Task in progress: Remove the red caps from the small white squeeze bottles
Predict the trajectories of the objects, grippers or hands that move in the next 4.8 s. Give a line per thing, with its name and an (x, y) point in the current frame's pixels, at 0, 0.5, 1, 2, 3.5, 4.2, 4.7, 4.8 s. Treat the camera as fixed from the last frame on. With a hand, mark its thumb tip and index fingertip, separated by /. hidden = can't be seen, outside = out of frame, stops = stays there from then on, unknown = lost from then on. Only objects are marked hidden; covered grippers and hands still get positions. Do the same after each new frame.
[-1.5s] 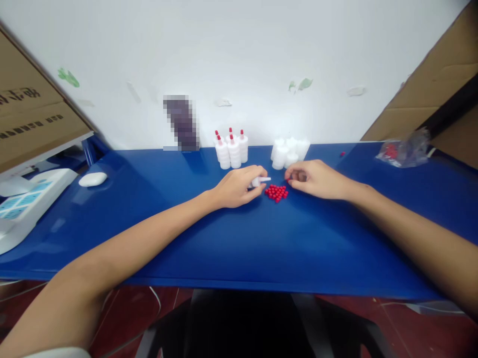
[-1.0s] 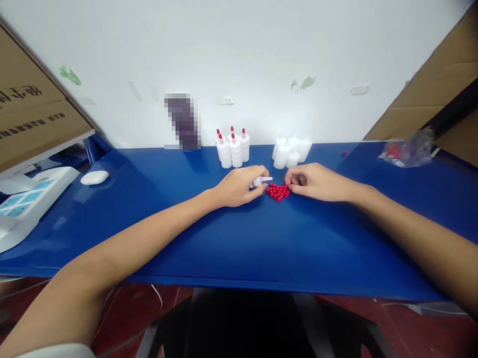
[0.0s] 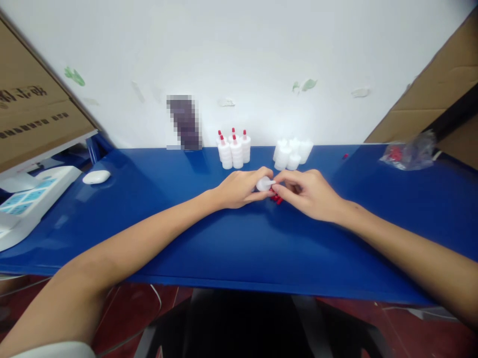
white nozzle lid: (264, 184) (308, 156) (305, 150) hidden hidden hidden hidden hidden
white nozzle lid: hidden hidden hidden (258, 187) (257, 190) (261, 177) stops
small red cap: hidden (257, 179) (265, 177) (270, 188) (289, 190) hidden hidden hidden
left hand: (273, 195)/(269, 182) (267, 183)/(268, 176) (267, 180)/(270, 182) (273, 199)/(265, 189) (262, 196)/(260, 199) (264, 186)/(270, 177) (267, 192)/(274, 167) (269, 192)/(273, 166)
right hand: (273, 189)/(273, 193) (304, 159)/(304, 168) (309, 148)/(308, 154) (270, 191)/(274, 192) (296, 194)/(300, 195) (289, 188)/(282, 185) (279, 191)/(262, 183) (280, 188)/(265, 179)

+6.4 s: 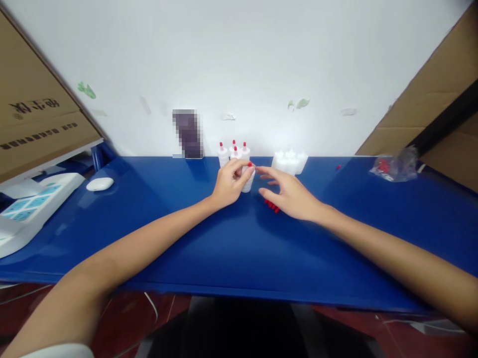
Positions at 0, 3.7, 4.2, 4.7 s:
white nozzle lid: (249, 172) (263, 190) stops
small red cap: (249, 164) (265, 184) stops
right hand: (260, 190)/(252, 169) (293, 191)/(294, 193) (295, 194)/(290, 196) (291, 195)/(291, 194)

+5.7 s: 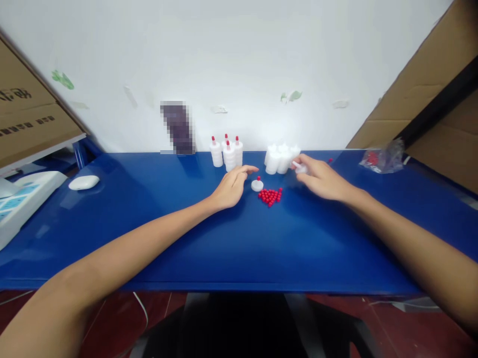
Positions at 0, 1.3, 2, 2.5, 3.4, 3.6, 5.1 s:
white nozzle lid: (257, 185) (256, 179) (281, 202) (293, 183) (310, 154) (308, 157) (299, 162)
small red cap: (259, 178) (254, 173) (271, 204) hidden hidden hidden (310, 166)
left hand: (244, 174)/(258, 171) (253, 177)/(256, 176) (270, 208)/(273, 200) (273, 208)/(260, 210) (257, 189)/(249, 196) (257, 188)/(248, 199) (255, 179)/(249, 192)
right hand: (298, 177)/(290, 170) (299, 170)/(304, 173) (271, 205)/(265, 193) (275, 201)/(279, 209) (304, 160)/(300, 151) (306, 156)/(304, 162) (292, 169)/(300, 160)

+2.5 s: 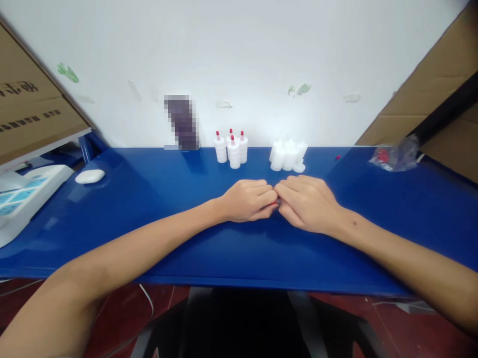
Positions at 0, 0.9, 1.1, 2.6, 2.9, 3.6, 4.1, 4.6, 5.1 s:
white nozzle lid: (299, 180) (317, 150) (315, 153) (305, 159) (303, 160) stops
small red cap: hidden hidden hidden (317, 163) (316, 163) (315, 165) (311, 166) (299, 184) (292, 177)
left hand: (278, 205)/(264, 207) (261, 185)/(253, 193) (261, 184)/(252, 196) (259, 176)/(253, 189) (260, 181)/(258, 187) (260, 185)/(251, 191) (261, 188)/(254, 191) (261, 190)/(258, 191) (259, 188)/(259, 188)
right hand: (280, 199)/(284, 206) (311, 156)/(307, 147) (313, 152)/(310, 159) (298, 166)/(306, 157) (296, 167)/(304, 158) (295, 168)/(304, 161) (302, 166)/(300, 169) (290, 188)/(285, 189) (291, 180)/(286, 181)

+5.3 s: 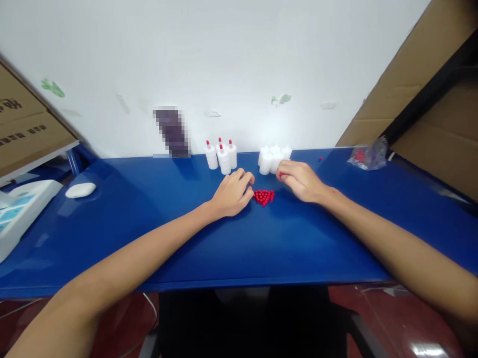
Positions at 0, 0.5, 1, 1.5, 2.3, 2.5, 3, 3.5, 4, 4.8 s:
white nozzle lid: hidden hidden hidden hidden (301, 166) (306, 153) (296, 155) (289, 158) stops
small red cap: (281, 175) (272, 179) hidden hidden hidden hidden hidden hidden hidden hidden
small red cap: hidden hidden hidden hidden hidden (307, 145) (306, 152) (305, 159) (305, 165) (307, 165)
left hand: (250, 188)/(253, 186) (258, 187)/(254, 189) (264, 195)/(256, 194) (261, 192)/(255, 196) (247, 186)/(245, 191) (250, 192)/(243, 197) (249, 195)/(245, 197) stops
right hand: (283, 178)/(282, 184) (276, 183)/(273, 187) (267, 192)/(262, 193) (264, 188)/(263, 191) (285, 173)/(288, 168) (302, 160)/(298, 147) (294, 159)/(292, 153) (290, 165)/(288, 156) (292, 164)/(290, 161) (296, 166)/(291, 162)

